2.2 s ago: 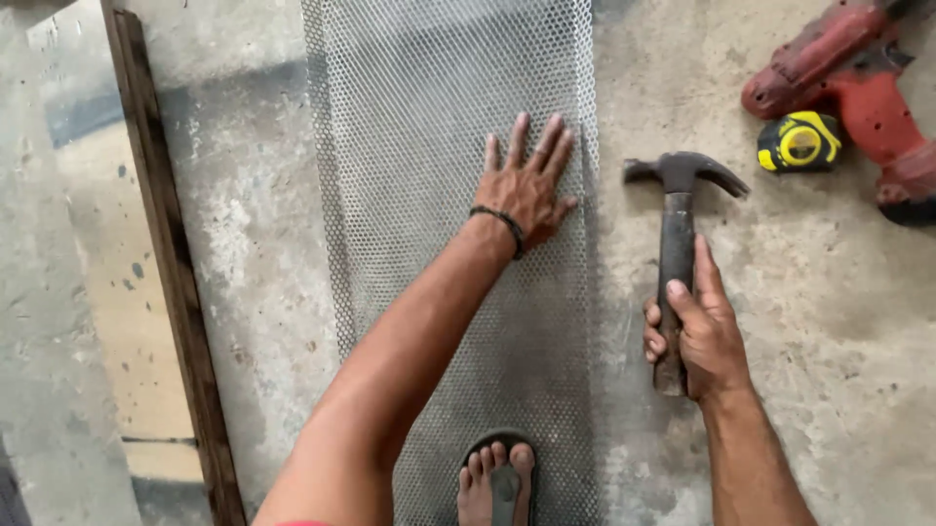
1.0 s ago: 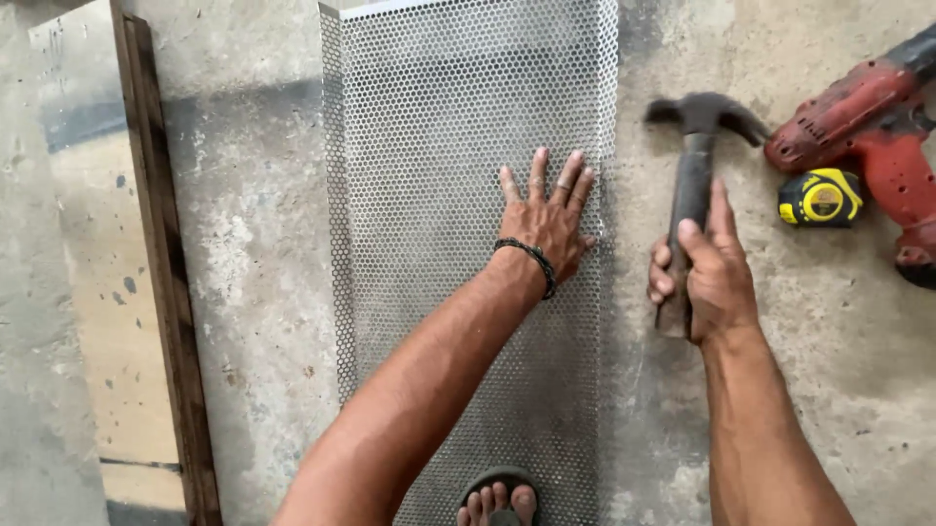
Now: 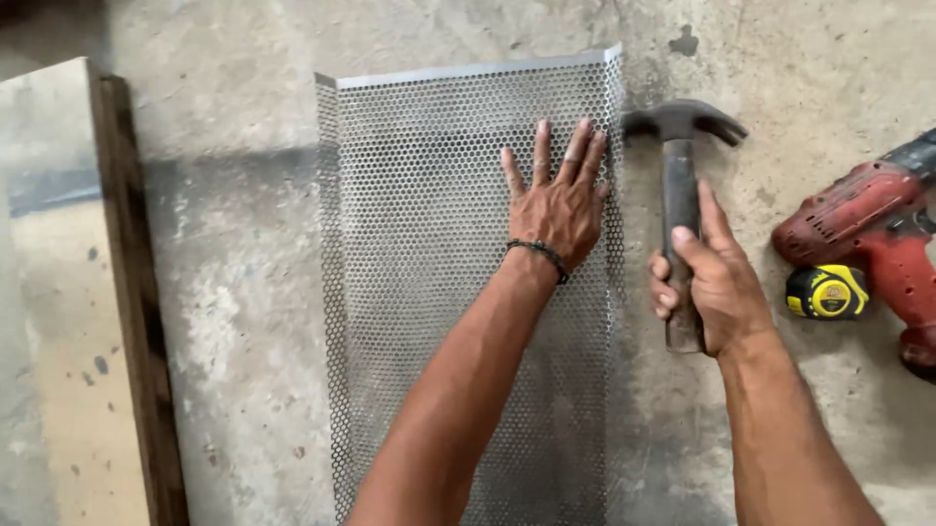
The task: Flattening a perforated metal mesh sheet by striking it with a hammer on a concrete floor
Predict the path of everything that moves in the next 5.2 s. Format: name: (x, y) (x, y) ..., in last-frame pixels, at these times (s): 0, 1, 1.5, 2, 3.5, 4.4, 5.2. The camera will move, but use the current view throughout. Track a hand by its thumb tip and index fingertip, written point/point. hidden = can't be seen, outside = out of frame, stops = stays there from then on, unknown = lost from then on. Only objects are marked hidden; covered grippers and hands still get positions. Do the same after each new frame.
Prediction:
claw hammer with dark handle: (680, 197) (781, 413) (699, 465) (667, 349) (596, 96) (551, 137) (562, 184)
left hand: (602, 187)/(596, 138) (583, 451)/(557, 386) (591, 491)/(557, 427) (588, 498)/(552, 433) (574, 338)/(535, 276) (557, 327)/(536, 268) (547, 328)/(522, 267)
right hand: (677, 234)/(700, 174) (844, 505)/(835, 450) (756, 512)/(767, 487) (718, 402)/(737, 385) (643, 150)/(672, 158) (544, 203)/(574, 202) (546, 248)/(575, 247)

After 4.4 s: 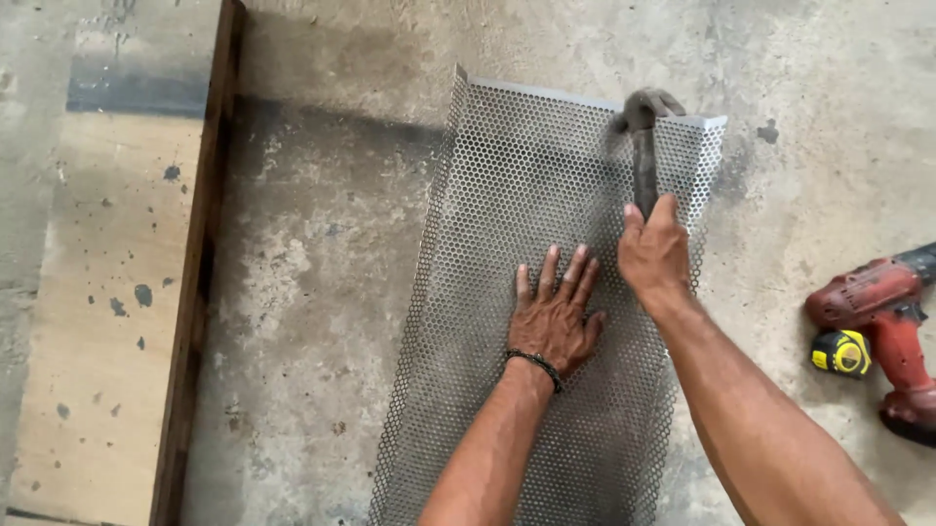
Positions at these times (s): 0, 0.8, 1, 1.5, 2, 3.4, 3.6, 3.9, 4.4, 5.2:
claw hammer with dark handle: (645, 162) (649, 198) (631, 210) (660, 206) (667, 159) (654, 207) (653, 206) (632, 215) (694, 192) (689, 273)
right hand: (626, 209)/(643, 215) (624, 242)/(640, 248) (614, 258)/(629, 260) (636, 255)/(652, 259) (647, 205)/(664, 209) (628, 254)/(642, 255) (629, 260)/(649, 264) (616, 261)/(633, 260) (657, 236)/(674, 242) (646, 311)/(663, 316)

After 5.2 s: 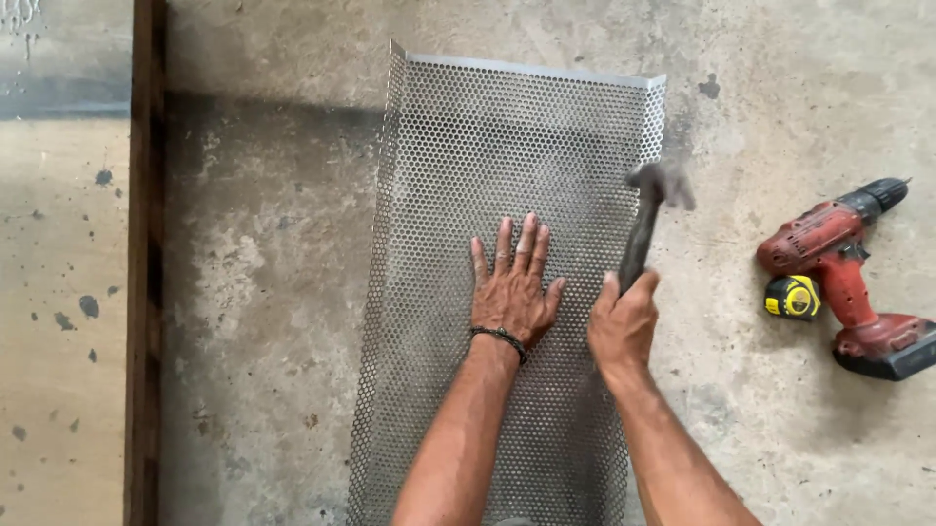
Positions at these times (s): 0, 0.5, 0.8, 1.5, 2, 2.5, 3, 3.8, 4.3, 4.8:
claw hammer with dark handle: (642, 234) (600, 241) (592, 199) (588, 158) (588, 183) (585, 148) (563, 133) (583, 145) (595, 182) (583, 174)
right hand: (605, 277)/(622, 280) (580, 290)/(596, 290) (576, 249)/(593, 248) (577, 213)/(592, 211) (577, 236)/(595, 238) (570, 202)/(587, 203) (554, 186)/(572, 183) (568, 199)/(586, 198) (585, 234)/(602, 238) (570, 223)/(588, 222)

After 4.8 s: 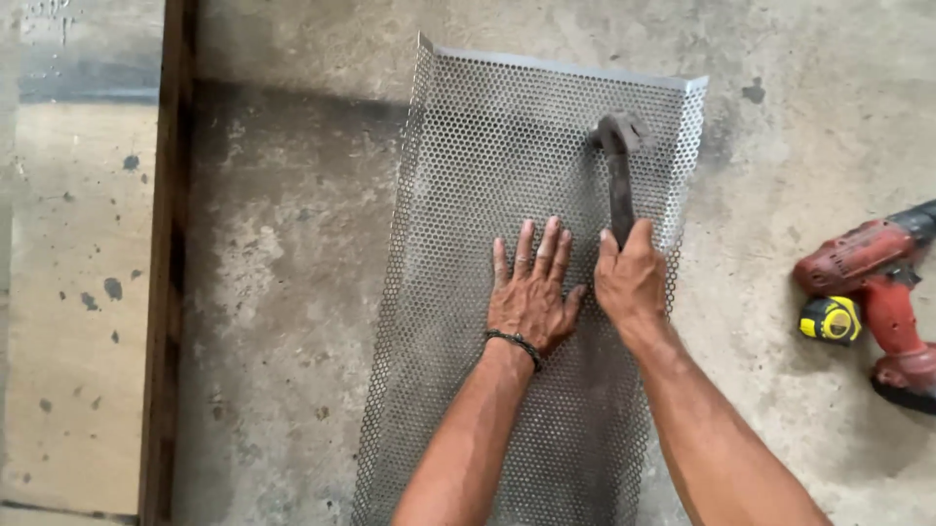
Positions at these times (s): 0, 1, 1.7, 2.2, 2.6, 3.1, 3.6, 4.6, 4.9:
claw hammer with dark handle: (619, 186) (628, 162) (651, 124) (653, 263) (607, 262) (578, 249) (587, 223) (598, 192) (629, 180)
left hand: (579, 290)/(562, 236) (580, 296)/(562, 242) (575, 296)/(559, 243) (577, 308)/(553, 253) (574, 313)/(550, 257) stops
right hand: (601, 235)/(619, 234) (607, 215)/(627, 212) (629, 175)/(650, 178) (628, 307)/(640, 310) (589, 308)/(603, 305) (567, 298)/(581, 293) (573, 272)/(590, 268) (583, 237)/(602, 235) (605, 227)/(622, 228)

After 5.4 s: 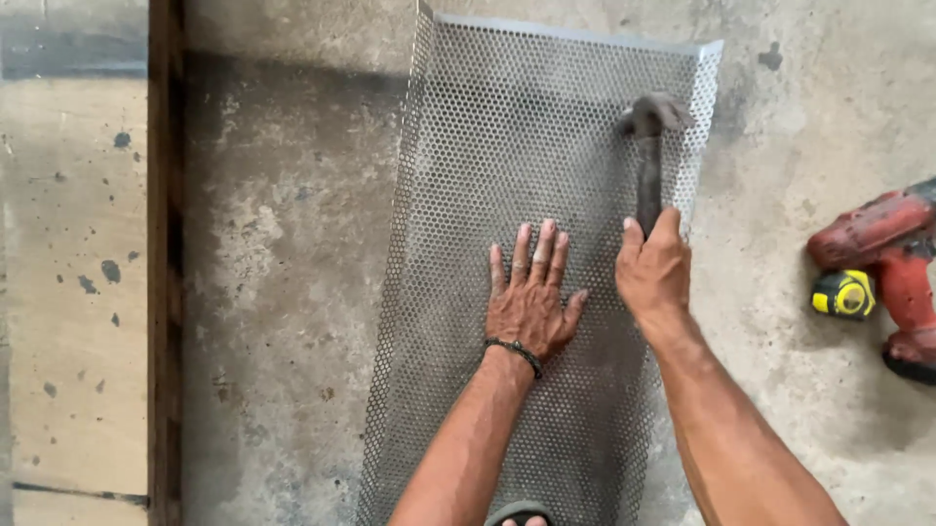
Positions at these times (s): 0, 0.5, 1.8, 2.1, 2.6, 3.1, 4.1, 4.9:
claw hammer with dark handle: (649, 171) (653, 229) (644, 317) (629, 313) (578, 261) (600, 227) (585, 265) (582, 341)
left hand: (582, 292)/(560, 236) (580, 292)/(555, 236) (549, 347)/(514, 290) (561, 356)/(525, 296) (545, 357)/(514, 293) (542, 351)/(513, 290) (537, 345)/(507, 286) (534, 347)/(505, 288)
right hand: (631, 225)/(649, 227) (626, 280)/(643, 277) (637, 372)/(638, 365) (623, 368)/(630, 355) (571, 305)/(582, 317) (586, 271)/(594, 289) (575, 307)/(584, 322) (569, 384)/(583, 391)

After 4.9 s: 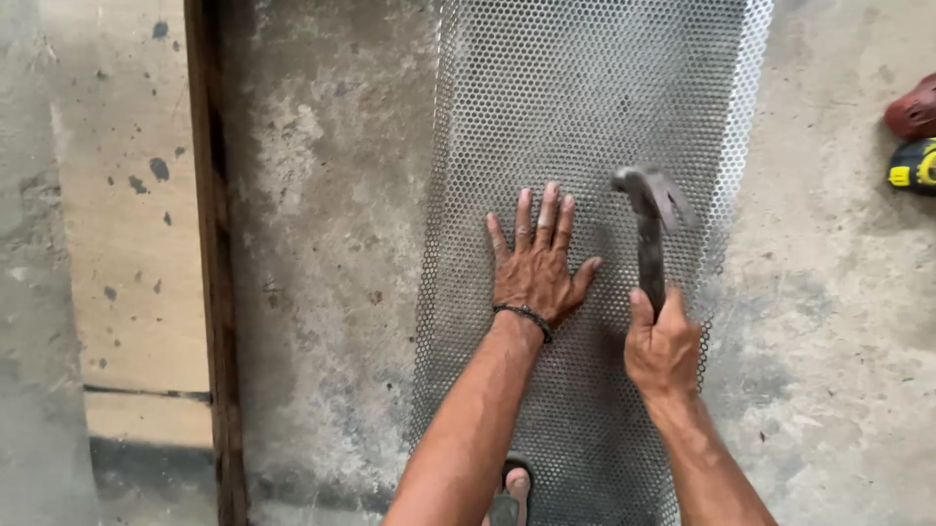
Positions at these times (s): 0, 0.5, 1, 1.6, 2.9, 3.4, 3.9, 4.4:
claw hammer with dark handle: (649, 250) (644, 292) (646, 322) (632, 363) (646, 379) (645, 297) (671, 210) (685, 136)
left hand: (596, 257)/(567, 198) (578, 250)/(567, 203) (579, 253)/(566, 204) (577, 251)/(562, 200) (574, 245)/(558, 197) stops
right hand: (634, 292)/(648, 303) (631, 333)/(646, 340) (633, 367)/(642, 379) (627, 408)/(633, 409) (635, 419)/(643, 420) (633, 334)/(648, 344) (655, 256)/(666, 267) (665, 185)/(677, 202)

